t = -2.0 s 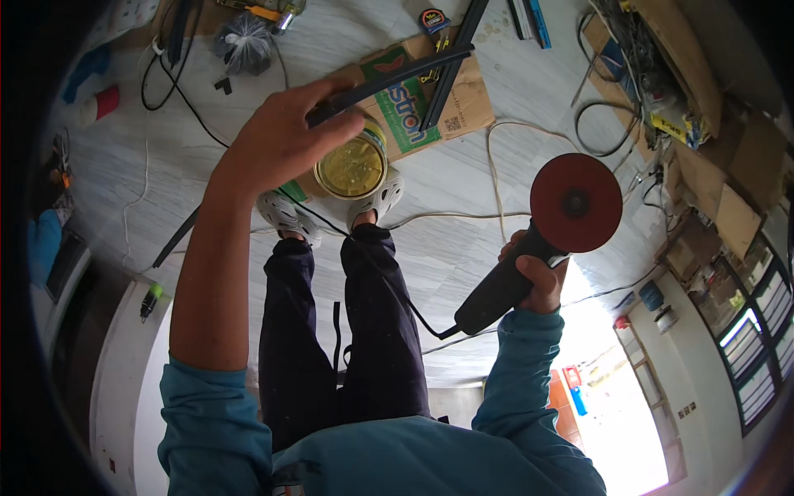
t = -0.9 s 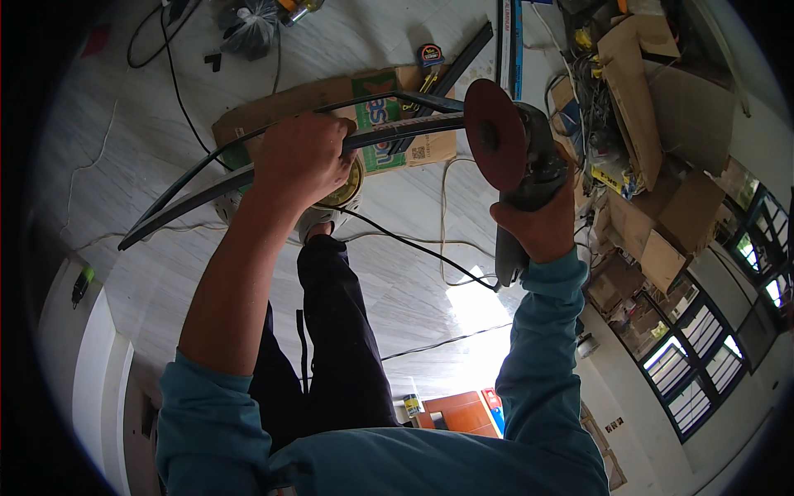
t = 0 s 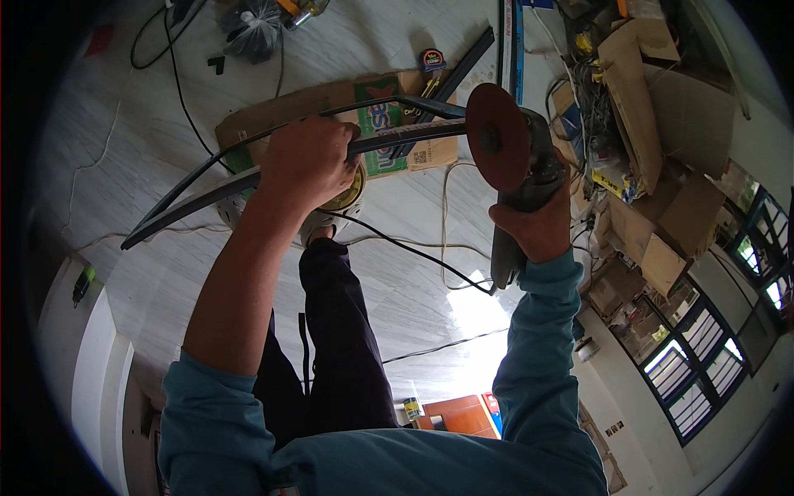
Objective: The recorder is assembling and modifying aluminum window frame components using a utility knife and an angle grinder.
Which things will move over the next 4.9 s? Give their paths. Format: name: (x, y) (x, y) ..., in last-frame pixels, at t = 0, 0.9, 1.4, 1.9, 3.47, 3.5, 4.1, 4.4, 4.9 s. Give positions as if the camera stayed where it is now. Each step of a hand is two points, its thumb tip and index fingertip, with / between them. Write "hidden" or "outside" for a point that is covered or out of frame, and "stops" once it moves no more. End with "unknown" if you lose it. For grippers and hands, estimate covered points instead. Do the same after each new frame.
angle grinder with red disc: (521, 171) (543, 226) (462, 297) (409, 331) (218, 304) (212, 307) (193, 319) (194, 307) (191, 298)
dark gray aluminum window frame: (347, 148) (339, 126) (309, 87) (158, 43) (115, 259) (118, 257) (141, 266) stops
left hand: (358, 155)/(344, 143) (355, 135)/(339, 127) (283, 124)/(260, 121) (149, 115)/(169, 103) (69, 272)/(67, 189) (73, 273)/(73, 188) (99, 300)/(94, 208) (100, 302)/(94, 207) (98, 294)/(94, 202)
right hand: (498, 208)/(538, 148) (514, 251)/(532, 210) (447, 318)/(450, 284) (388, 356)/(399, 313) (207, 325)/(230, 283) (203, 326)/(227, 291) (187, 328)/(203, 309) (187, 320)/(205, 294) (185, 313)/(198, 282)

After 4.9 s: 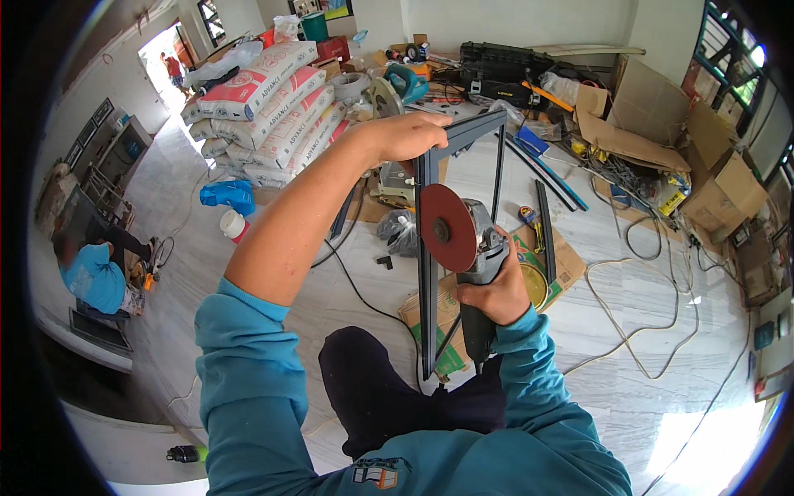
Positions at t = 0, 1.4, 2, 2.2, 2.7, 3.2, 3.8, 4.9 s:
angle grinder with red disc: (473, 252) (472, 257) (473, 240) (475, 231) (472, 246) (464, 263) (472, 253) (466, 262)
right hand: (457, 289)/(482, 229) (457, 292)/(482, 234) (457, 275)/(484, 213) (458, 268)/(488, 205) (455, 280)/(483, 219) (453, 296)/(477, 239) (459, 286)/(485, 224) (455, 295)/(480, 235)

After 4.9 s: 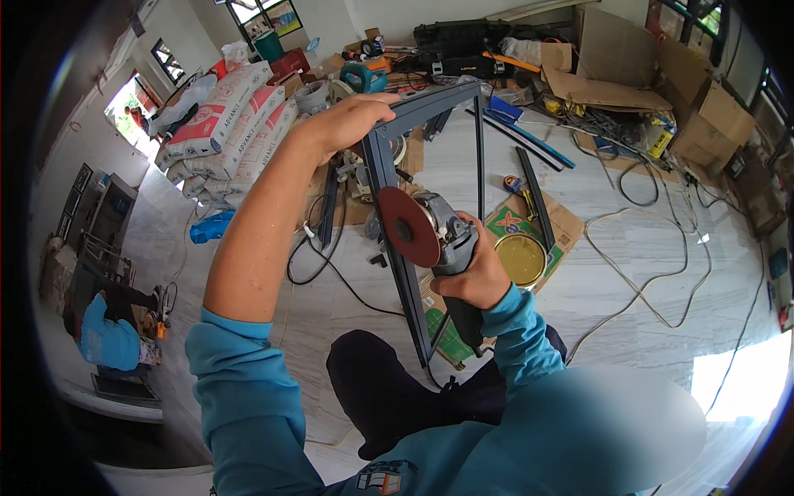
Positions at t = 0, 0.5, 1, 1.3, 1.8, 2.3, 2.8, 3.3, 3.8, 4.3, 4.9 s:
angle grinder with red disc: (440, 247) (496, 254) (507, 265) (479, 246) (472, 233) (487, 225) (491, 227) (495, 230) (496, 230) (494, 231) (488, 240)
dark gray aluminum window frame: (387, 205) (368, 211) (375, 207) (406, 208) (418, 207) (436, 213) (440, 216) (441, 216) (445, 213) (442, 210) (438, 208)
left hand: (387, 114)/(398, 99) (364, 105)/(382, 96) (379, 97)/(397, 90) (419, 102)/(426, 96) (439, 107)/(441, 96) (460, 108)/(458, 102) (469, 118)/(462, 109) (472, 118)/(466, 107) (476, 112)/(466, 105) (471, 107)/(468, 101) (463, 104)/(460, 97)
right hand: (435, 284)/(450, 215) (484, 287)/(504, 234) (497, 297)/(513, 249) (468, 285)/(491, 212) (464, 272)/(483, 200) (475, 266)/(497, 194) (478, 272)/(502, 197) (481, 273)/(506, 198) (484, 272)/(507, 198) (480, 273)/(501, 198) (475, 279)/(494, 210)

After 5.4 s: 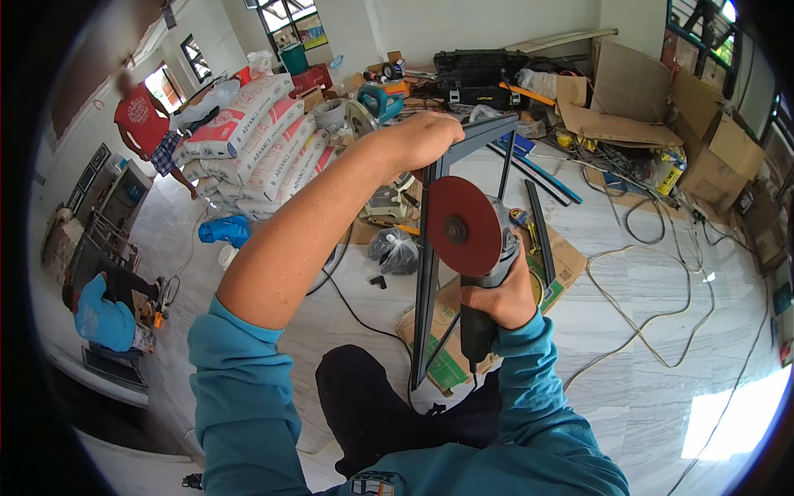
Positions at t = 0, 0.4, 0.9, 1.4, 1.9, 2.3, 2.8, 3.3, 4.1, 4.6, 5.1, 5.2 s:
angle grinder with red disc: (478, 253) (468, 276) (493, 277) (548, 293) (475, 332) (462, 340) (455, 341) (461, 322) (463, 331) (464, 327) (467, 313) (466, 316)
left hand: (460, 135)/(459, 130) (451, 128)/(448, 123) (450, 115)/(450, 124) (452, 204)/(446, 191) (448, 174)/(448, 175) (441, 184)/(439, 175) (442, 179)/(437, 184) (448, 184)/(442, 187) (447, 171)/(440, 175) (444, 170)/(436, 171) (445, 178)/(438, 179) (445, 177)/(437, 177)
right hand: (460, 293)/(490, 223) (452, 312)/(478, 247) (479, 317)/(499, 257) (530, 321)/(541, 286) (464, 359)/(486, 311) (453, 367)/(470, 323) (447, 367)/(465, 324) (451, 348)/(468, 304) (455, 357)/(470, 314) (456, 353)/(472, 308) (457, 340)/(473, 295) (458, 343)/(472, 298)

